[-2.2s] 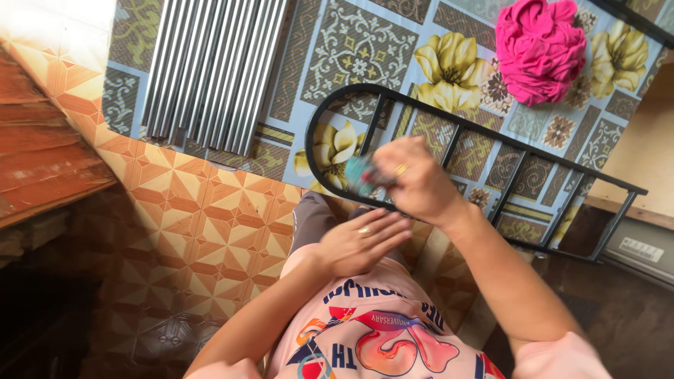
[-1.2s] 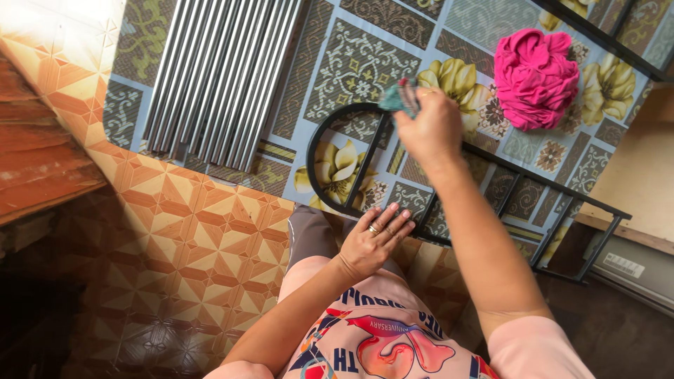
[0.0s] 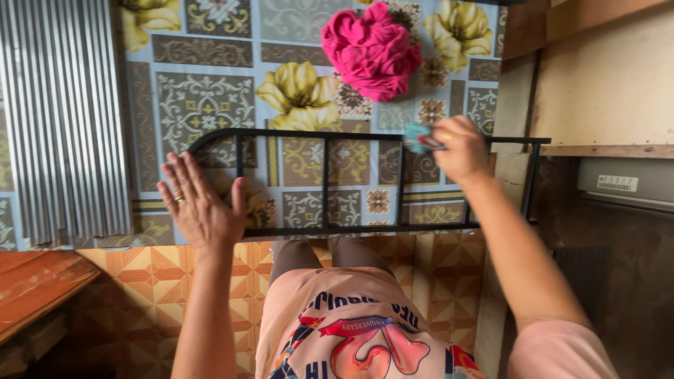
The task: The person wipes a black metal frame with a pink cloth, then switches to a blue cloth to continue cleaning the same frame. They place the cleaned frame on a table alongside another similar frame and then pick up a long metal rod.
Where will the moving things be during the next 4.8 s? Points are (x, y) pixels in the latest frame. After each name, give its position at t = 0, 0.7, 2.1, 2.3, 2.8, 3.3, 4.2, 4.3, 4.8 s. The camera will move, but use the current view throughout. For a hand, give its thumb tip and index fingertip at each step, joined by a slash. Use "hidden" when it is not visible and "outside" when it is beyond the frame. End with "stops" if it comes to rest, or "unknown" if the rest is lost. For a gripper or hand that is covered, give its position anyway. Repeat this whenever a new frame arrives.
teal patterned cloth: (420, 138) (575, 133) (323, 119) (321, 127) (309, 216) (404, 123) (440, 178) (487, 143) (450, 189)
left hand: (237, 178)/(181, 155) (235, 181)/(180, 157) (210, 186)/(179, 157) (248, 194)/(217, 158) (242, 184)/(217, 148) (352, 220)/(325, 164) (371, 226)/(337, 162) (373, 230)/(338, 162) (377, 230)/(338, 162)
right hand: (435, 139)/(432, 136) (568, 136)/(576, 133) (315, 141)/(317, 126) (324, 143)/(323, 131) (328, 229)/(321, 225) (417, 142)/(418, 127) (462, 196)/(453, 184) (496, 163)/(493, 151) (480, 193)/(474, 196)

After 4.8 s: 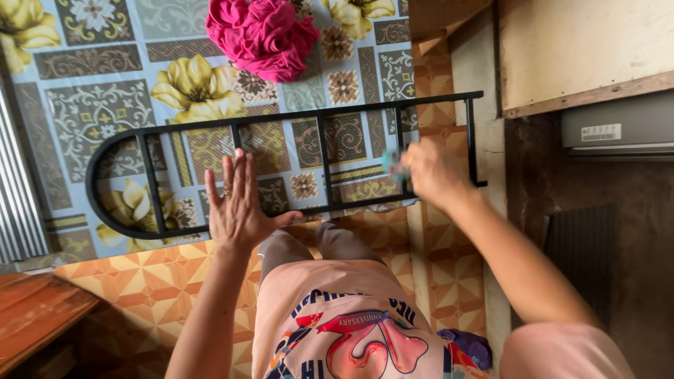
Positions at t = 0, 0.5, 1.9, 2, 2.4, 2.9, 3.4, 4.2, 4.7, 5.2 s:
teal patterned cloth: (395, 163) (462, 103) (366, 6) stops
pink cloth: (261, 34) (261, 34) (243, 28) (244, 32) (328, 86) (337, 162) (355, 180) (217, 103) (165, 137) (344, 116)
black arched metal frame: (286, 165) (284, 165) (285, 164) (285, 164) (285, 164) (285, 164) (285, 164) (292, 171) (294, 178) (292, 179)
left hand: (301, 217)/(244, 154) (300, 220)/(243, 154) (111, 185)/(74, 170) (127, 172)/(77, 156) (145, 163)/(92, 144) (305, 168)/(308, 154) (355, 204)/(339, 150) (115, 186)/(82, 176) (96, 197)/(87, 175) (92, 199)/(90, 175)
right hand: (414, 162)/(408, 166) (484, 112)/(478, 98) (219, 61)/(218, 18) (228, 54)/(227, 23) (338, 47)/(313, 35) (367, 158)/(337, 135) (403, 178)/(352, 149) (200, 133)/(196, 92) (157, 152)/(154, 126) (331, 137)/(343, 111)

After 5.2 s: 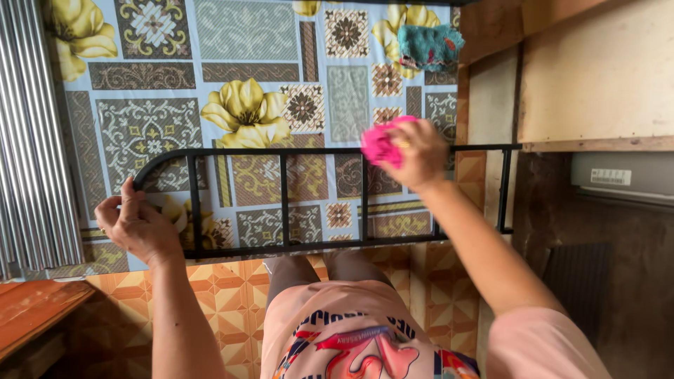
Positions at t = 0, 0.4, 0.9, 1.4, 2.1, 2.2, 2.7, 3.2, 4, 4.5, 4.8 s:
pink cloth: (385, 142) (533, 149) (442, 111) (235, 136) (82, 218) (57, 230) (155, 168) (104, 190) (235, 217) (155, 270) (252, 261)
black arched metal frame: (326, 198) (323, 198) (319, 180) (293, 185) (259, 194) (254, 196) (255, 196) (250, 181) (222, 203) (245, 227) (279, 220)
left hand: (130, 204)/(133, 180) (130, 195)/(137, 182) (129, 198)/(124, 180) (157, 236)/(119, 221) (152, 241)/(114, 230) (148, 240)/(114, 231) (123, 146)/(127, 140) (189, 130)/(199, 133) (175, 146)/(184, 131) (129, 221)/(103, 194) (131, 224)/(112, 190)
right hand: (374, 163)/(390, 140) (520, 163)/(538, 143) (428, 132)/(434, 98) (241, 159)/(235, 125) (98, 215)/(78, 203) (71, 230)/(54, 214) (136, 176)/(159, 156) (124, 205)/(126, 191) (244, 245)/(218, 215) (164, 272)/(155, 267) (255, 265)/(245, 258)

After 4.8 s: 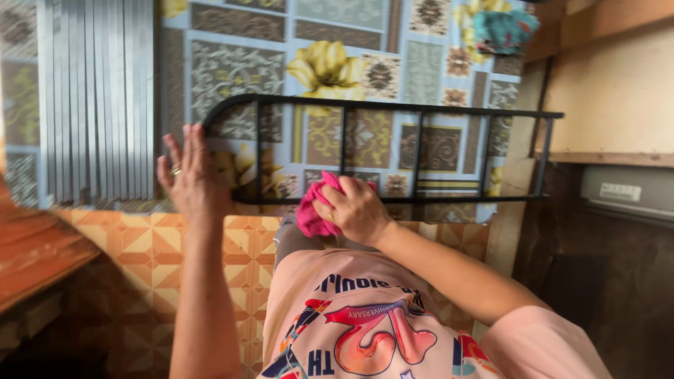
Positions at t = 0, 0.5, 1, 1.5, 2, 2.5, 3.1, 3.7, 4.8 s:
pink cloth: (320, 206) (485, 201) (597, 188) (247, 179) (244, 173) (257, 57) (331, 183) (353, 64) (396, 106)
black arched metal frame: (381, 154) (405, 148) (401, 161) (369, 157) (345, 151) (346, 155) (368, 158) (368, 158) (376, 157)
left hand: (205, 159)/(195, 123) (208, 156)/(199, 120) (207, 155)/(194, 128) (272, 213)/(271, 211) (272, 202)/(273, 206) (274, 197)/(269, 201) (332, 220)/(336, 208) (330, 214)/(334, 199) (394, 225)/(405, 207)
right hand: (322, 211)/(314, 203) (475, 210)/(483, 195) (575, 188)/(597, 178) (266, 199)/(250, 167) (247, 176)/(239, 165) (258, 75)/(262, 53) (332, 195)/(330, 171) (350, 82)/(363, 66) (400, 118)/(411, 102)

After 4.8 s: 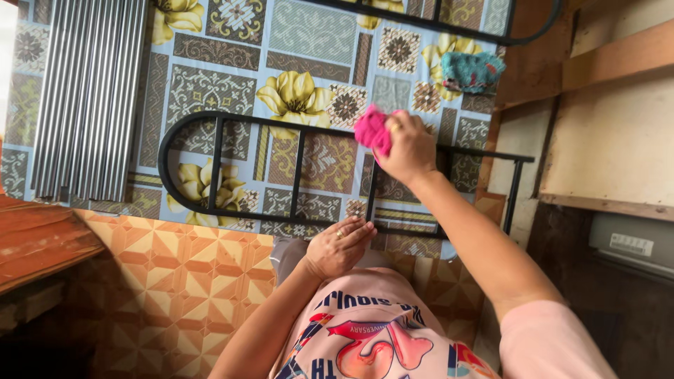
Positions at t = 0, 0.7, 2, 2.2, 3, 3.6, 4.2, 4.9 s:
pink cloth: (375, 131) (448, 227) (534, 146) (527, 174) (523, 229) (531, 189) (613, 217) (495, 265)
black arched metal frame: (339, 178) (337, 173) (348, 164) (347, 165) (351, 168) (342, 173) (359, 179) (338, 177)
left hand: (361, 247)/(372, 230) (421, 257)/(436, 240) (465, 181)/(462, 139) (464, 178)/(462, 137) (471, 181)/(467, 138) (188, 134)/(164, 116) (98, 156)/(116, 159) (173, 205)/(153, 175)
right hand: (379, 142)/(390, 127) (439, 234)/(450, 214) (522, 150)/(552, 146) (517, 179)/(544, 176) (516, 221)/(535, 215) (534, 171)/(524, 169) (609, 206)/(622, 179) (499, 272)/(493, 236)

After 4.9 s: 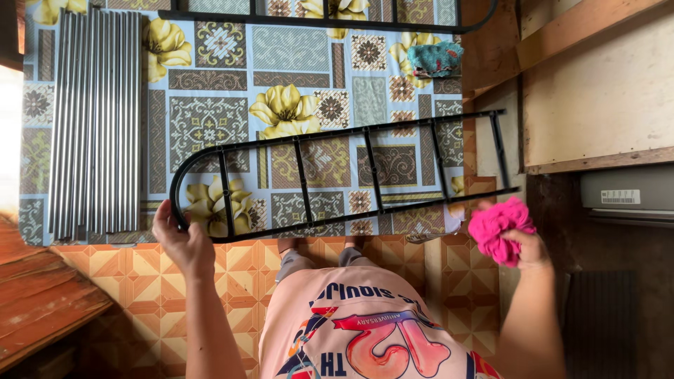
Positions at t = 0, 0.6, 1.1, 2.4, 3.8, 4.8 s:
pink cloth: (500, 230) (377, 163) (203, 157) (237, 225) (296, 202) (377, 139)
left hand: (193, 227)/(172, 202) (194, 203)/(172, 193) (187, 198)/(176, 190) (188, 195)/(176, 186) (295, 224)/(232, 180) (354, 215)/(312, 158)
right hand: (505, 234)/(492, 204) (370, 175)/(368, 144) (220, 171)/(203, 149) (236, 231)/(240, 207) (303, 217)/(306, 188) (372, 157)/(385, 140)

